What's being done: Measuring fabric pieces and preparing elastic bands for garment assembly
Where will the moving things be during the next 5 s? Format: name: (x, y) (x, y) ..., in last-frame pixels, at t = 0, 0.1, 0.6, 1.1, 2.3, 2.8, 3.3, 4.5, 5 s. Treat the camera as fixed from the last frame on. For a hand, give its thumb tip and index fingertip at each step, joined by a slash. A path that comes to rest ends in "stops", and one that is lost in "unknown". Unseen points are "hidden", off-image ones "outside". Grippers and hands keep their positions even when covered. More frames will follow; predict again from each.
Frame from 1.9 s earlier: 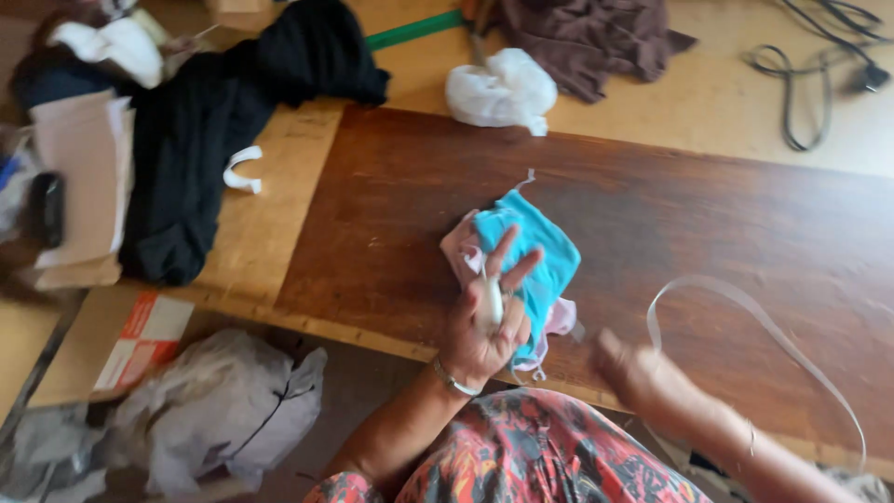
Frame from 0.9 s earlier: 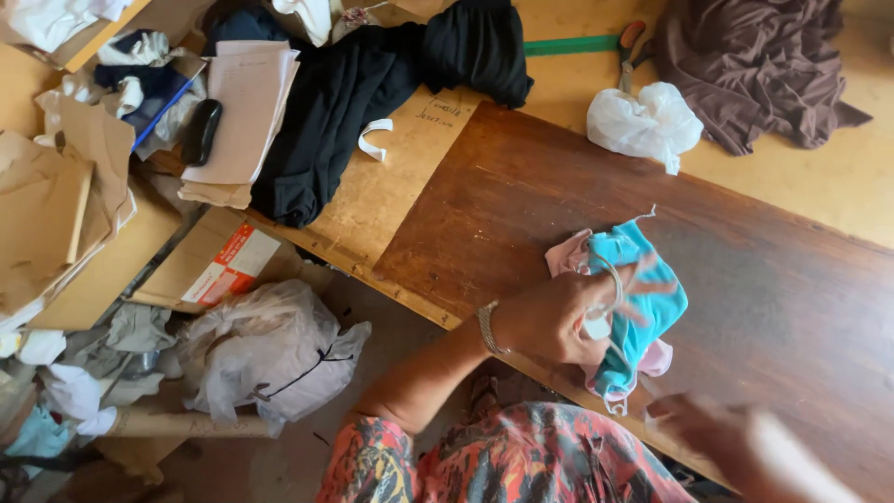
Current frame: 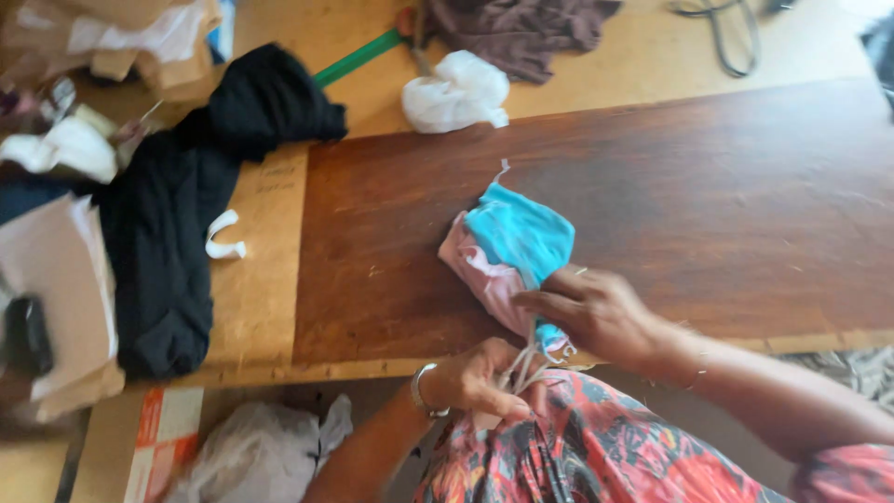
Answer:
white charger with cable: (514, 374) (509, 361) (516, 357) (485, 328) (737, 80) hidden hidden hidden hidden
turquoise shorts: (524, 238) (524, 238) (524, 238) (524, 238) (524, 238) (524, 238) (524, 238) (536, 196) (493, 198)
left hand: (529, 417)/(537, 414) (521, 402)/(516, 403) (528, 357)/(520, 362) (481, 316)/(477, 323) (534, 314)/(509, 292) (536, 311)/(511, 297) (513, 295)/(471, 286) (469, 249)/(449, 236) (421, 269)/(413, 259)
right hand: (538, 311)/(517, 302) (537, 332)/(497, 315) (528, 364)/(535, 369) (507, 334)/(521, 334) (739, 102)/(752, 84) unknown

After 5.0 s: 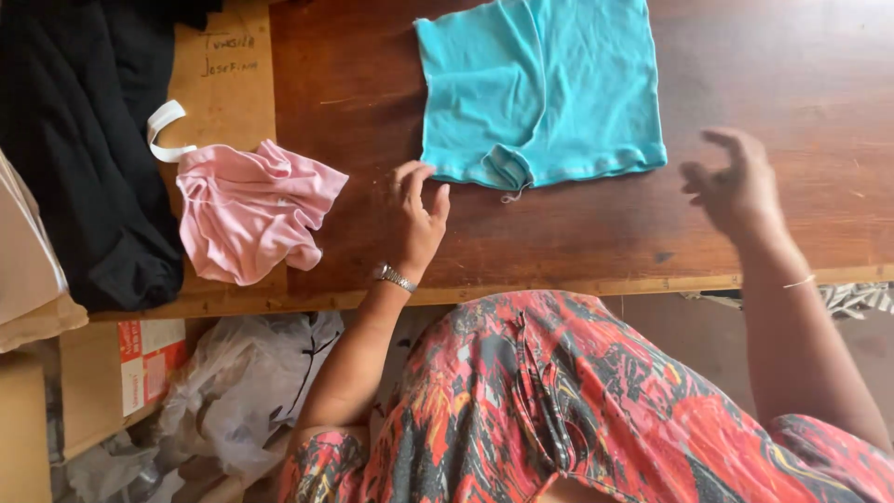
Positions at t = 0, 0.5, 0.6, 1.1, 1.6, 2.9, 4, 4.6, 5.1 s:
turquoise shorts: (539, 91) (523, 116) (500, 155) stops
pink shorts: (254, 210) (254, 210) (254, 210) (254, 210) (254, 210) (254, 210) (275, 213) (234, 235) (272, 78)
left hand: (442, 182)/(432, 168) (414, 204)/(419, 189) (408, 213)/(399, 190) (467, 218)/(437, 177) (469, 153)/(420, 110) (291, 268)/(263, 247) (245, 173)/(226, 149) (223, 173)/(191, 129) (176, 120)/(142, 121)
right hand: (685, 161)/(706, 132) (664, 191)/(644, 186) (660, 189)/(648, 182) (630, 190)/(642, 156) (563, 143)/(585, 82) (449, 192)/(468, 152) (328, 182)/(319, 159) (235, 165)/(234, 167) unknown

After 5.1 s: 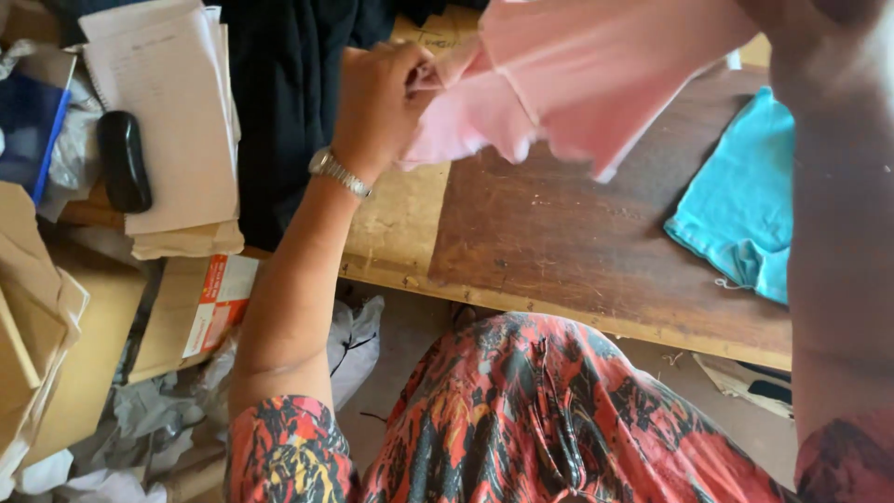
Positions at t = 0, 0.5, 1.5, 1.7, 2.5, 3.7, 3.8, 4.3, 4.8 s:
turquoise shorts: (747, 196) (747, 196) (747, 196) (747, 196) (747, 196) (747, 196) (747, 196) (747, 196) (828, 204)
pink shorts: (559, 77) (537, 199) (686, 200) (775, 223) (705, 140) (640, 176) (649, 187) (558, 205) (559, 205)
left hand: (444, 91)/(428, 84) (452, 176)/(449, 175) (518, 196)/(530, 168) (587, 190)/(579, 178) (592, 192)/(575, 187) (560, 220)/(550, 215) (566, 200)/(558, 203) (518, 100)/(512, 96) (759, 205)/(768, 143)

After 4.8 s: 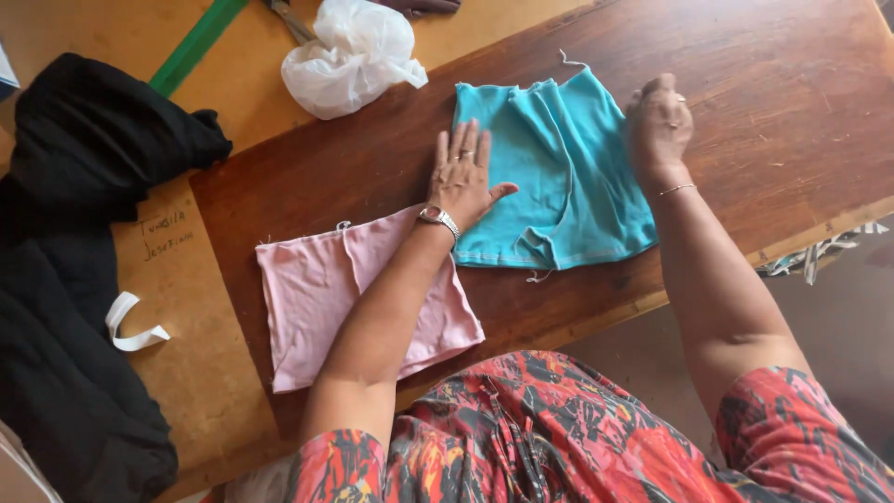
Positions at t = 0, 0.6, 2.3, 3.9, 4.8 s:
turquoise shorts: (552, 170) (568, 158) (784, 194) hidden hidden
left hand: (519, 187)/(491, 129) (519, 183)/(466, 132) (758, 359)/(783, 341) outside outside
right hand: (638, 95)/(643, 97) (674, 88)/(688, 88) (653, 492)/(676, 485) outside outside

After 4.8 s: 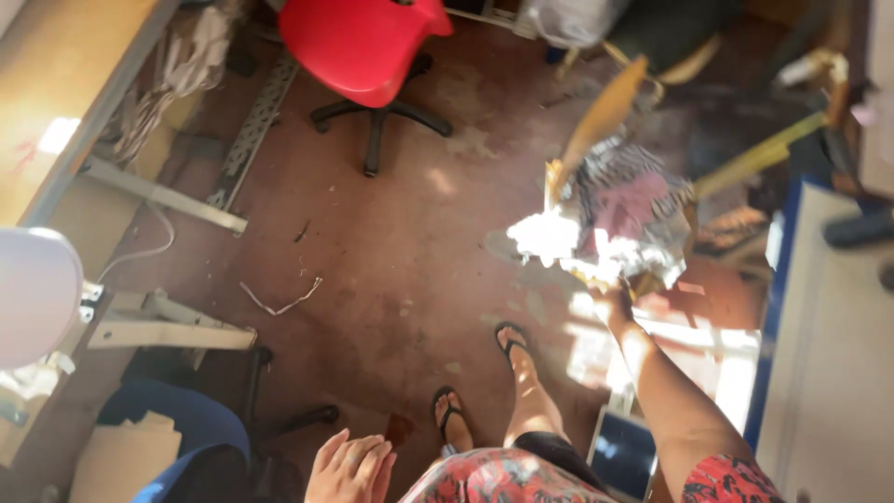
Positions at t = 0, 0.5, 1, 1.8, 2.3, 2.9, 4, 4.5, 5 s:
pink shorts: (626, 207) (589, 226) (538, 252) outside outside outside outside outside outside
left hand: (393, 451)/(388, 444) (461, 365)/(458, 368) (458, 407)/(454, 420) outside unknown

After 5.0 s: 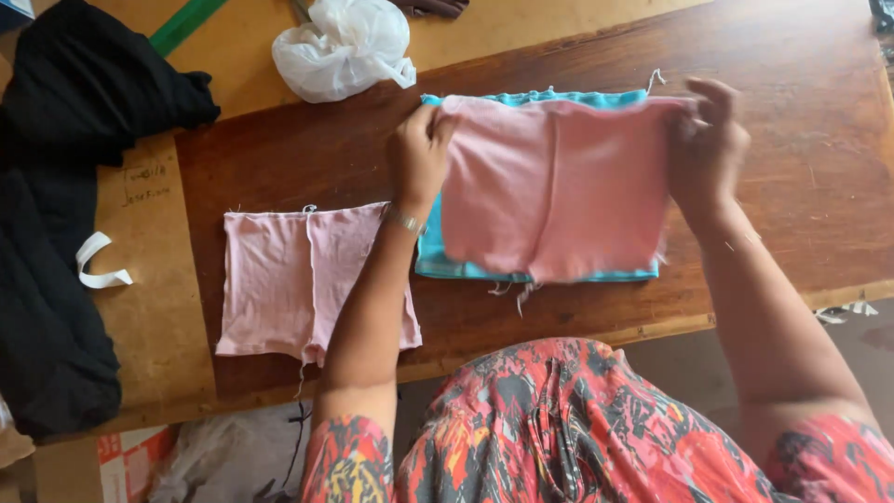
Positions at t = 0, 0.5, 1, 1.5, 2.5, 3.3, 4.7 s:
pink shorts: (310, 282) (310, 282) (310, 282) (310, 282) (363, 325) (529, 182) (540, 168)
pink shorts: (555, 189) (551, 177) (551, 176) (460, 177) (320, 153) stops
left hand: (454, 116)/(438, 142) (472, 178)/(451, 168) (480, 187)/(460, 170) (390, 184)/(376, 132) (274, 341)/(245, 337) (443, 160)/(443, 128) (429, 206)/(443, 192)
right hand: (679, 117)/(690, 89) (623, 172)/(640, 134) (618, 184)/(617, 159) (522, 164)/(507, 123) (463, 278)/(458, 266) (624, 176)/(627, 129) (624, 191)/(629, 171)

